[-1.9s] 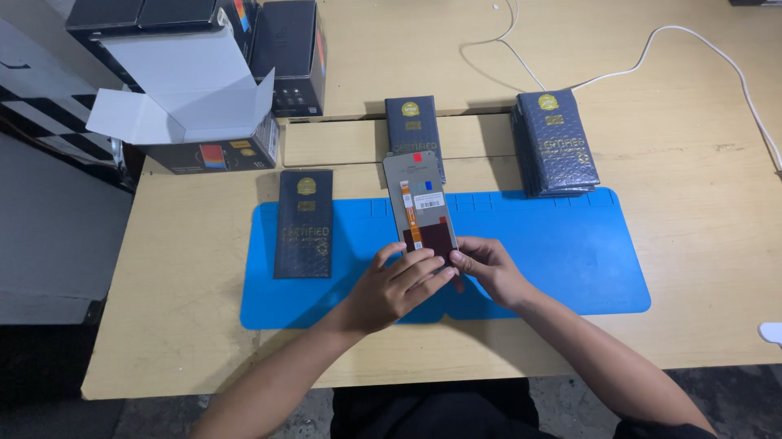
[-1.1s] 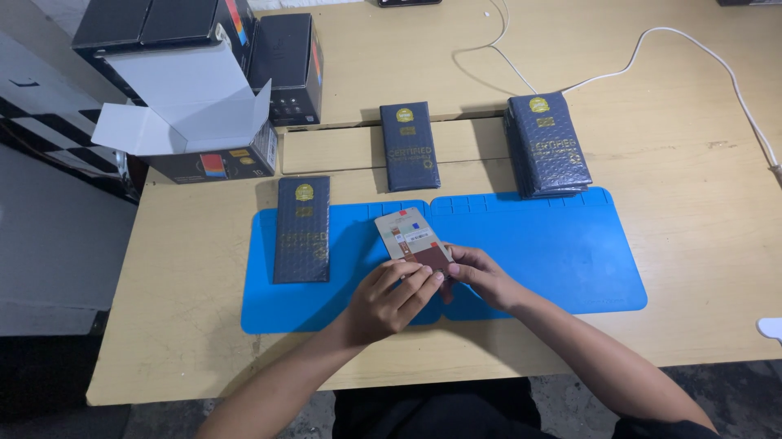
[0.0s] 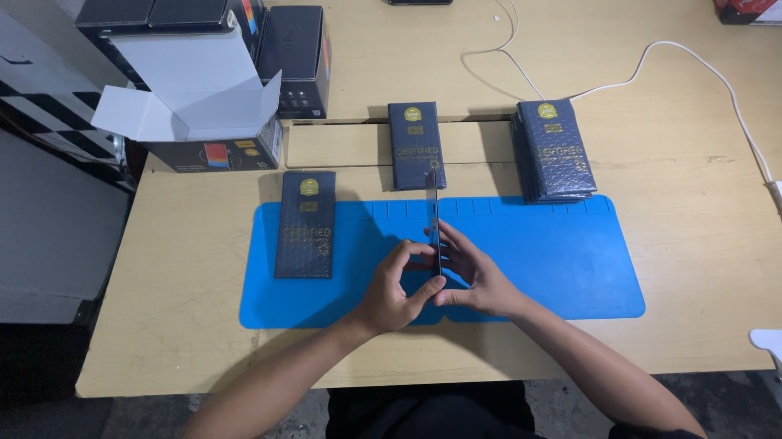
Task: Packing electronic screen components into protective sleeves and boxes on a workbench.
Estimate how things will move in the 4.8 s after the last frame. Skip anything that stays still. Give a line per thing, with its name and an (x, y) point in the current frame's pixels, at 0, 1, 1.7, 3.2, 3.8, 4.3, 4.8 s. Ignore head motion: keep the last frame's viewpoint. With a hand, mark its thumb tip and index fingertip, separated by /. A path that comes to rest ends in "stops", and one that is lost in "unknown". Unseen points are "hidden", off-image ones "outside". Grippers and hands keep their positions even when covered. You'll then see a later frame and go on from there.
phone screen panel with orange flex cable: (436, 232) (410, 271) (429, 247) (468, 284) (457, 269) (443, 253) (427, 253)
left hand: (446, 281)/(437, 259) (384, 240)/(386, 256) (448, 293)/(431, 255) (461, 327)/(460, 270) (456, 311)/(452, 258) (448, 290)/(441, 250) (441, 282)/(449, 253)
right hand: (428, 308)/(437, 219) (431, 351)/(406, 257) (434, 325)/(429, 231) (489, 235)/(477, 218) (460, 259)/(472, 202) (444, 317)/(437, 234) (437, 317)/(431, 232)

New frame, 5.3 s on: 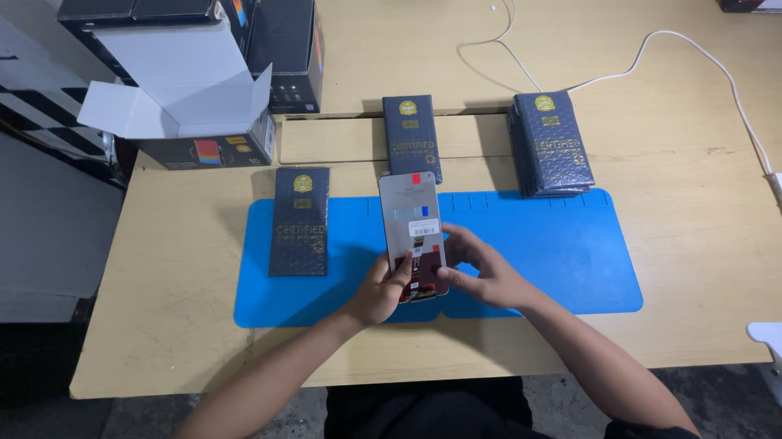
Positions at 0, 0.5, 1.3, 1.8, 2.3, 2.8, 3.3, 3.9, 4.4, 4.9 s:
phone screen panel with orange flex cable: (413, 237) (426, 215) (445, 195) (453, 284) (453, 242) (437, 206) (441, 199) (425, 211) (438, 229) (432, 253)
left hand: (419, 248)/(423, 274) (449, 279)/(439, 267) (432, 261)/(443, 278) (429, 263)/(439, 260) (432, 269)/(439, 268) (444, 266)/(435, 284) (416, 281)/(412, 218) (426, 265)/(406, 218) (427, 273)/(430, 249) (435, 289)/(432, 277)
right hand: (438, 273)/(435, 219) (439, 266)/(430, 227) (449, 249)/(446, 212) (455, 277)/(449, 268) (453, 264)/(449, 258) (442, 254)/(435, 237) (448, 249)/(441, 230) (437, 264)/(428, 239) (467, 235)/(476, 207) (451, 249)/(452, 238)

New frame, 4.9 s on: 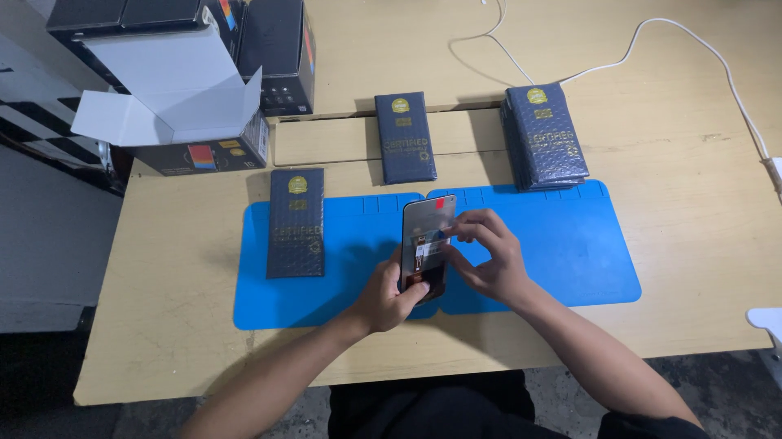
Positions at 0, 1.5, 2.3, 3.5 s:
phone screen panel with orange flex cable: (426, 248) (445, 297) (429, 255) (436, 253)
left hand: (430, 284)/(428, 272) (443, 305)/(439, 290) (423, 265)/(423, 229) (428, 266)/(419, 246)
right hand: (445, 243)/(446, 232) (447, 254)/(449, 258) (469, 234)/(476, 207) (455, 243)/(448, 205)

